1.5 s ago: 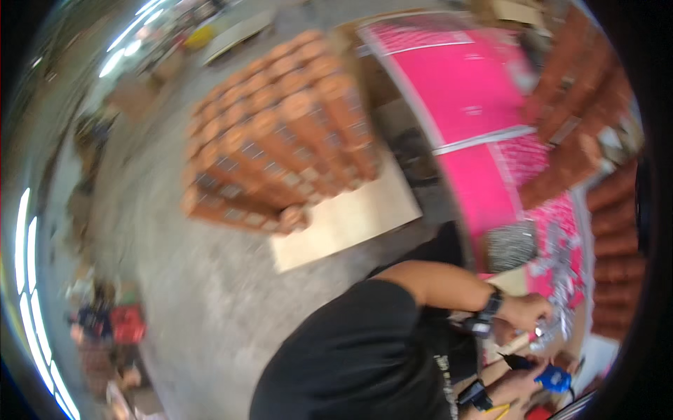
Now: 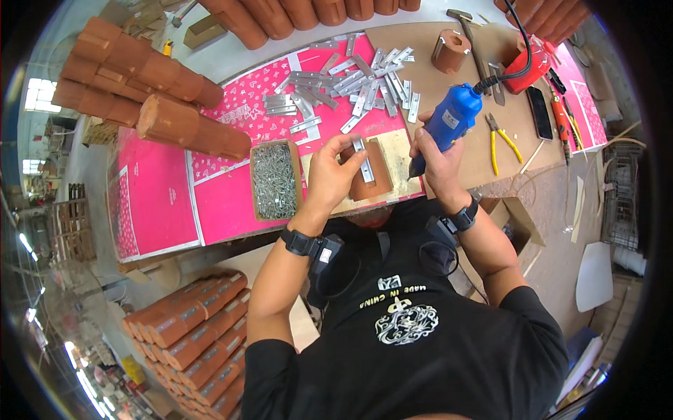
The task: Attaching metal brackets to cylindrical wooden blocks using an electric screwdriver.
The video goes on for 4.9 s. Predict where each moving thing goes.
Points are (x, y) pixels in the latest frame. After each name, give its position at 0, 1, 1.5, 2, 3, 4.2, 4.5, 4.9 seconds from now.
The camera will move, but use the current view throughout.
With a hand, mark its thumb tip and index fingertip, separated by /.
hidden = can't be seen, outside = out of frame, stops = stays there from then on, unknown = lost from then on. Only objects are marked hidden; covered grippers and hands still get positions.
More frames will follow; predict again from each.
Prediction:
blue electric screwdriver: (448, 122) (423, 119) (367, 128) (373, 123) (431, 104) (450, 104) (459, 103) (460, 89)
brown cylindrical wooden block: (367, 171) (366, 172) (359, 186) (356, 186) (371, 167) stops
flat metal bracket: (363, 161) (364, 166) (362, 177) (359, 174) (368, 163) stops
left hand: (365, 158)/(359, 142) (356, 155)/(354, 145) (347, 159)/(343, 148) (346, 164)/(341, 150) (371, 160)/(364, 143) (312, 138)/(313, 134) (309, 136)/(307, 134) (298, 159)/(298, 158)
right hand: (418, 131)/(420, 120) (398, 134)/(407, 113) (364, 151)/(375, 126) (368, 149)/(378, 125) (403, 123)/(408, 107) (422, 119)/(423, 106) (436, 110)/(435, 102) (439, 101)/(437, 99)

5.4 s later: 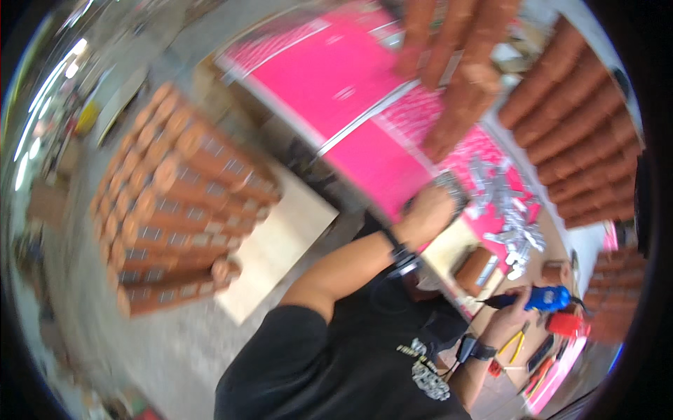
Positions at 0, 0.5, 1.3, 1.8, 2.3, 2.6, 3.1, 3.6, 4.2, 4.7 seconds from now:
blue electric screwdriver: (538, 299) (517, 300) (504, 303) (507, 303) (518, 297) (552, 314) (566, 310) (566, 313) (563, 311) (554, 282)
small metal screw: hidden hidden hidden hidden (452, 243) (463, 271) (473, 287) (476, 290) (474, 290) (476, 276)
left hand: (448, 207)/(449, 204) (425, 207)/(428, 203) (419, 203)/(418, 197) (429, 206)/(431, 201) (451, 244)/(451, 239) (461, 271)/(462, 268) (469, 286)/(471, 282) (473, 291)/(473, 287) (469, 291)/(472, 286) (471, 279)/(474, 273)
right hand: (526, 287)/(524, 284) (506, 287)/(515, 284) (493, 290)/(506, 284) (497, 290)/(506, 282) (502, 286)/(513, 279) (540, 297)/(546, 284) (553, 291)/(560, 276) (553, 294)/(560, 281) (545, 291)/(553, 278) (527, 261)/(540, 251)

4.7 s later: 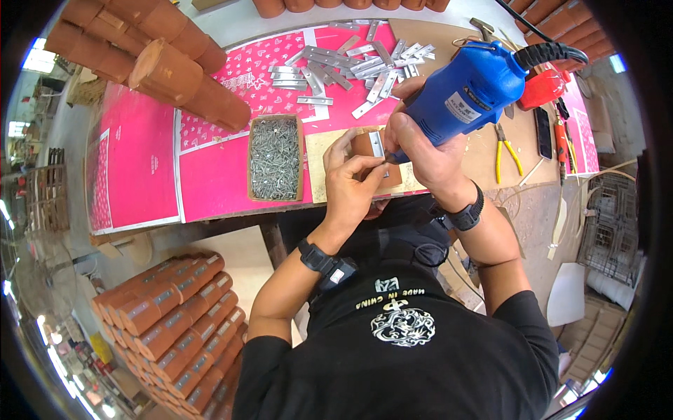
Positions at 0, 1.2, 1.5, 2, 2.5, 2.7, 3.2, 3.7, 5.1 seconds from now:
blue electric screwdriver: (461, 99) (451, 108) (457, 111) (525, 107) (464, 101) (466, 106) (477, 112) (487, 107) (513, 120)
left hand: (384, 170)/(380, 163) (402, 186)/(369, 136) (404, 187)/(370, 136) (322, 144)/(314, 132) (304, 133)/(298, 130) (304, 139)/(300, 136) (300, 150)/(298, 148) (343, 162)/(340, 151) (386, 185)/(384, 179)
right hand: (397, 116)/(400, 88) (385, 134)/(388, 112) (387, 140)/(389, 118) (490, 105)/(481, 110) (448, 115)/(428, 102) (446, 121)/(430, 107) (448, 116)/(448, 105) (452, 118)/(456, 109) (455, 127)/(453, 93)

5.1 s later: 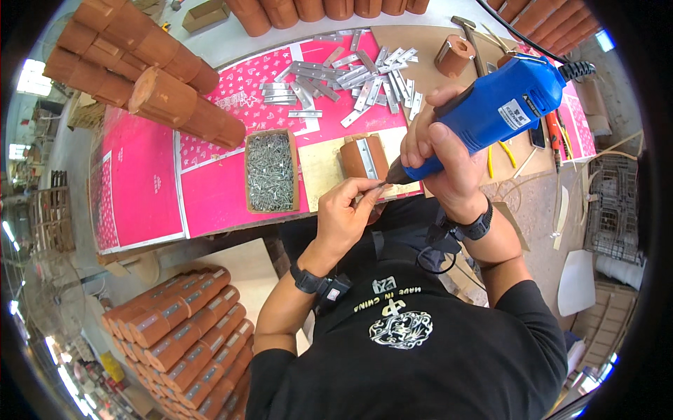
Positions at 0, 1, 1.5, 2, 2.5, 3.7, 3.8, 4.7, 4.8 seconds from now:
blue electric screwdriver: (490, 111) (424, 81) (426, 84) (415, 85) (421, 95) (438, 125) (441, 124) (460, 118) (441, 118)
small metal screw: (383, 185) (364, 152) hidden hidden hidden hidden hidden hidden hidden
left hand: (379, 190)/(377, 185) (370, 160)/(365, 147) (379, 171)/(352, 136) (382, 171)/(355, 137) (385, 173)/(356, 134) (356, 198)/(347, 139) (356, 199)/(347, 140) (295, 154)/(294, 151) (302, 134)/(300, 135)
right hand: (432, 126)/(429, 94) (368, 100)/(371, 76) (368, 103)/(370, 83) (360, 110)/(362, 92) (365, 122)/(363, 97) (409, 135)/(414, 119) (410, 135)/(415, 120) (423, 131)/(420, 133) (347, 130)/(347, 134)

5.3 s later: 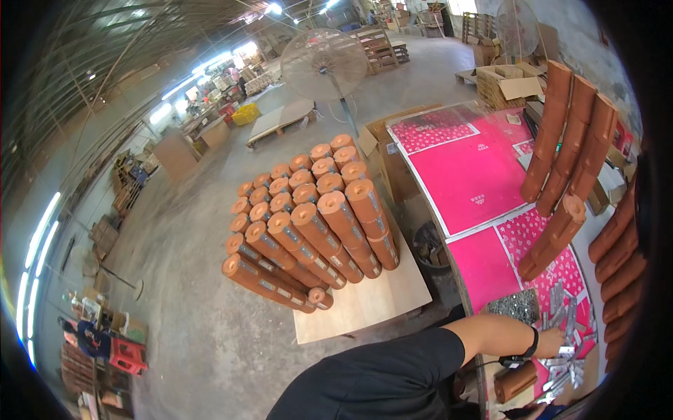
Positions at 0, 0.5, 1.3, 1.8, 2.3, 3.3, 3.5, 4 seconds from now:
blue electric screwdriver: hidden hidden outside outside outside outside (543, 417) (534, 418)
flat metal bracket: hidden hidden hidden (537, 367) (530, 370) (525, 381) stops
left hand: (547, 354)/(548, 350) (547, 340)/(554, 329) (547, 330)/(545, 332) (538, 365)/(545, 356) (533, 367)/(539, 357) (519, 326)/(530, 317) (508, 320)/(514, 315) (507, 325)/(509, 321)
right hand: (567, 297)/(561, 297) (569, 278)/(562, 278) (547, 377)/(541, 377) (535, 407)/(542, 407) (538, 405)/(545, 404) (538, 404)/(545, 404) (537, 400)/(544, 401) (529, 402)/(538, 403)

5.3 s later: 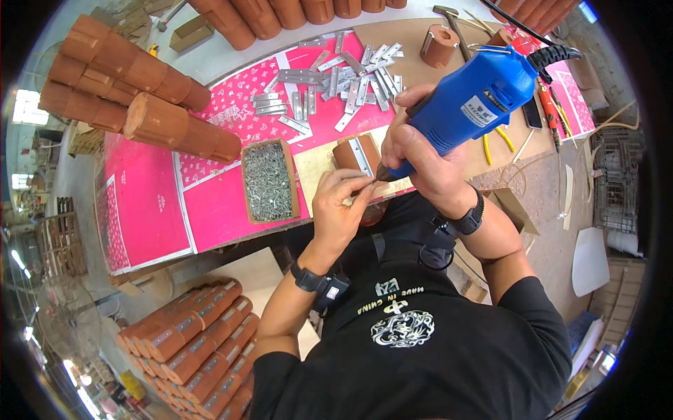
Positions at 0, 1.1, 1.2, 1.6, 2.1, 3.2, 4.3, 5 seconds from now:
blue electric screwdriver: (463, 105) (424, 105) (423, 107) (427, 129) (448, 116) (451, 105) (453, 78) (416, 78)
brown cylindrical wooden block: (357, 157) (365, 166) (365, 166) (361, 165) (360, 165) (360, 165) (360, 165) (366, 170)
small metal screw: hidden hidden hidden hidden hidden (267, 171) (366, 167) (363, 145)
left hand: (370, 187)/(369, 179) (390, 191)/(352, 143) (391, 191)/(352, 143) (386, 192)/(350, 141) (286, 178)/(282, 170) (269, 175)/(268, 173) (363, 174)/(361, 166) (364, 151)/(360, 144)
right hand: (398, 130)/(399, 96) (365, 136)/(367, 116) (364, 139)/(367, 120) (366, 156)/(366, 131) (404, 133)/(406, 110) (409, 121)/(412, 102) (392, 103)/(388, 75) (363, 99)/(365, 75)

